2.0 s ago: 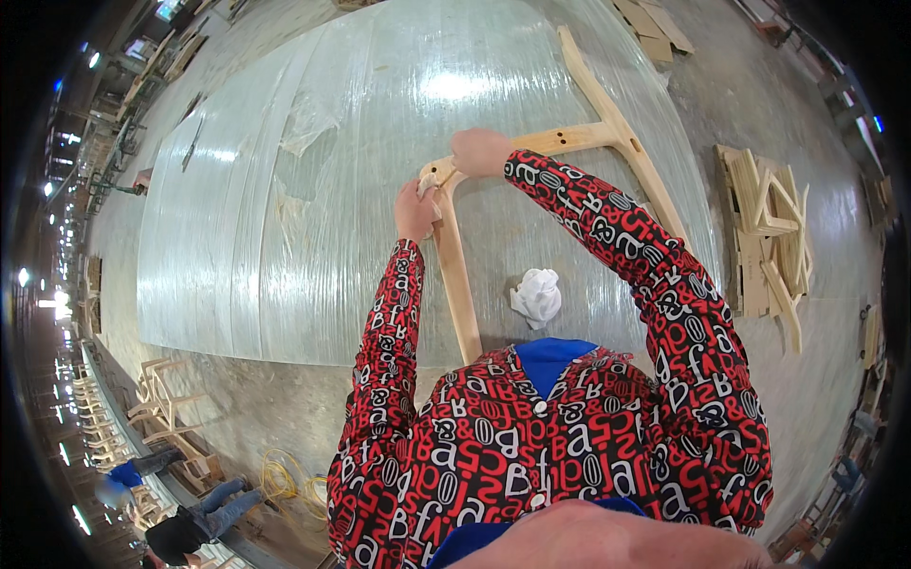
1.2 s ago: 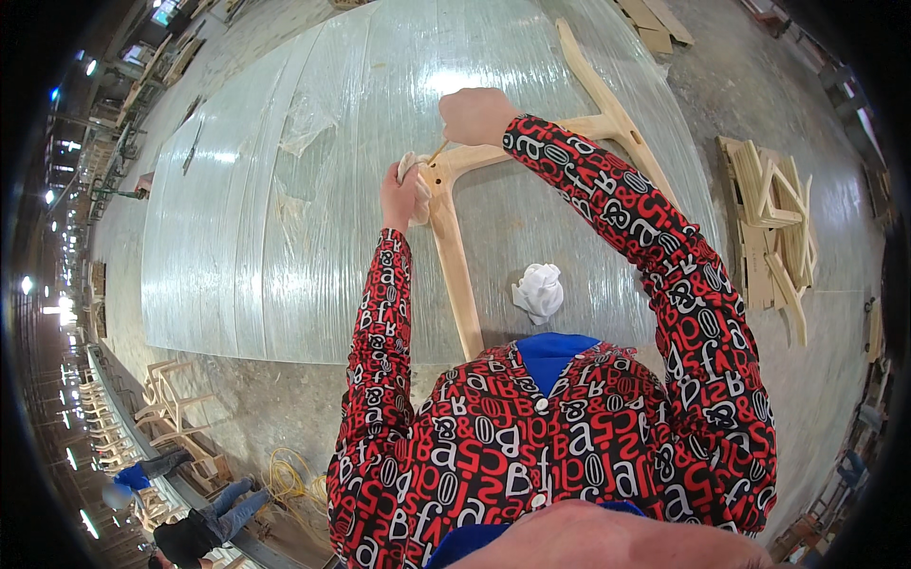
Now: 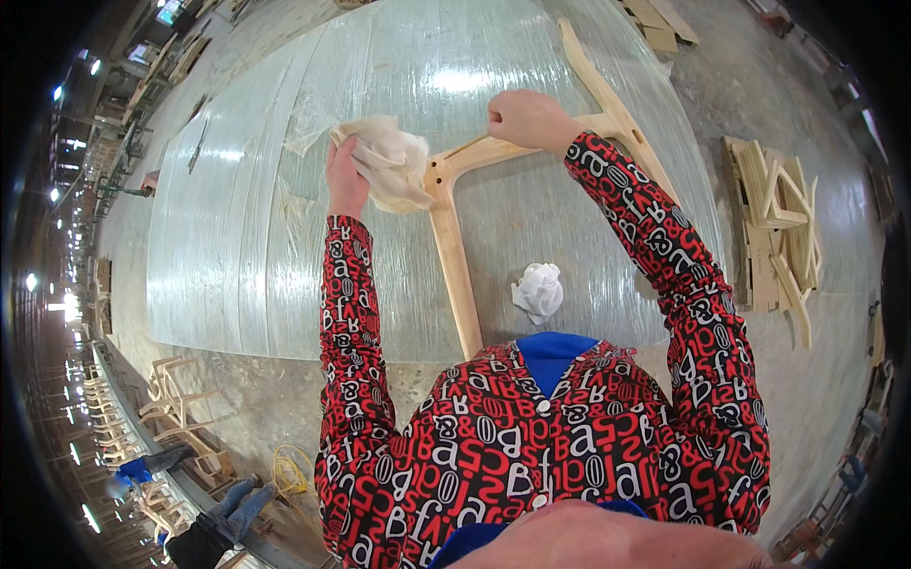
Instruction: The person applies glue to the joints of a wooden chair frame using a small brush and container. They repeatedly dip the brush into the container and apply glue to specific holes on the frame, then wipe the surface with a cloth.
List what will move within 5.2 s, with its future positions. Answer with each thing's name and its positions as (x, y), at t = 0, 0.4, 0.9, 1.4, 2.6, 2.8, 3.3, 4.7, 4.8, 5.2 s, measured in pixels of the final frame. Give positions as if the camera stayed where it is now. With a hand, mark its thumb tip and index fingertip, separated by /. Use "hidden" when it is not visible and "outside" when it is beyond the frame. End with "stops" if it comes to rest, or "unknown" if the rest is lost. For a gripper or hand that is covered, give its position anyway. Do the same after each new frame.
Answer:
stained off-white cloth: (387, 161) (367, 133) (379, 122) (379, 122) (401, 179) (410, 182) (411, 169) stops
thin wooden stick: (464, 145) (459, 157) (472, 163) (475, 167) (434, 145) (440, 153) (428, 129) (439, 146) (445, 146) (433, 151)
left hand: (354, 136)/(352, 121) (330, 100)/(328, 84) (326, 92)/(334, 76) (320, 91)/(332, 74) (386, 164)/(369, 159) (400, 167)/(377, 159) (426, 173)/(382, 153) stops
right hand: (498, 126)/(499, 123) (491, 157)/(494, 157) (504, 154)/(510, 155) (508, 170)/(511, 175) (455, 130)/(457, 131) (452, 134)/(454, 134) (441, 111)/(442, 111) (460, 124)/(461, 124) (458, 126)/(460, 126) (442, 128)/(442, 127)

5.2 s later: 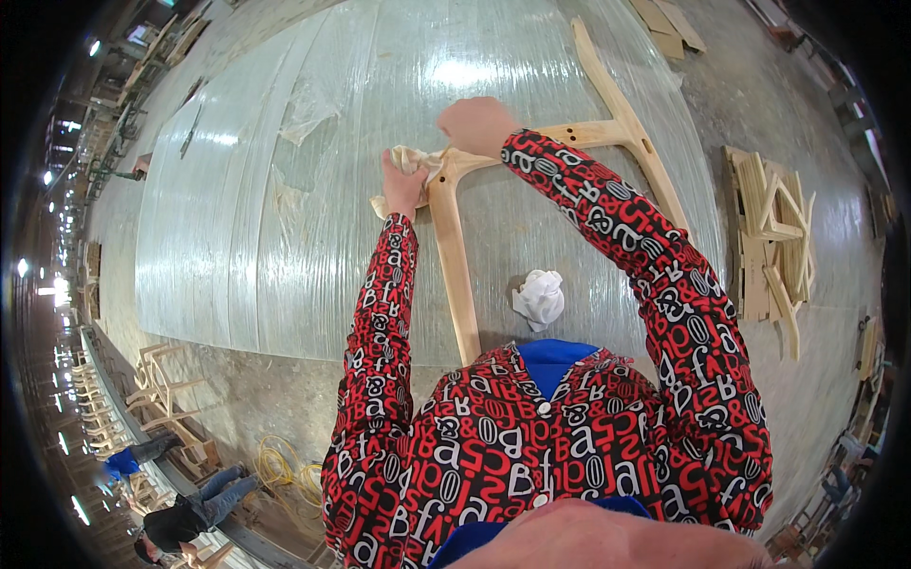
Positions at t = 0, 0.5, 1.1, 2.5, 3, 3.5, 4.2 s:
stained off-white cloth: (413, 162) (409, 170) (416, 171) (416, 188) (409, 188) (410, 188) (403, 196)
thin wooden stick: (444, 151) (438, 141) (429, 129) (443, 150) (428, 156) (436, 153) hidden
left hand: (427, 166)/(386, 147) (432, 174)/(413, 162) (431, 172)/(409, 177) (421, 153)/(421, 152) (429, 139)/(423, 156) (430, 134)/(430, 150) (426, 147)/(429, 149)
right hand: (455, 129)/(454, 127) (435, 131)/(436, 130) (415, 106)/(430, 108) (441, 136)/(449, 133) (432, 145)/(440, 139) (439, 135)/(450, 133) (418, 147)/(428, 141)

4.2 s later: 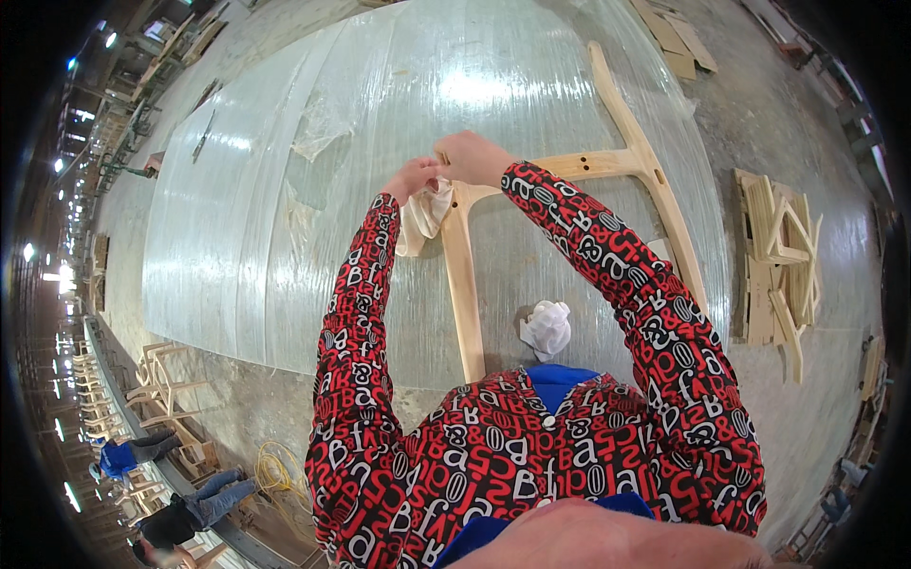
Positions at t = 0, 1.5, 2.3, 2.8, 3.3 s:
stained off-white cloth: (424, 212) (449, 202) stops
left hand: (448, 166)/(451, 168) (446, 190)/(448, 184) (448, 174)/(435, 160) stops
right hand: (441, 166)/(451, 160) (429, 139)/(432, 144) (443, 135)/(453, 137) (444, 133)/(449, 137) (453, 126)/(462, 131)

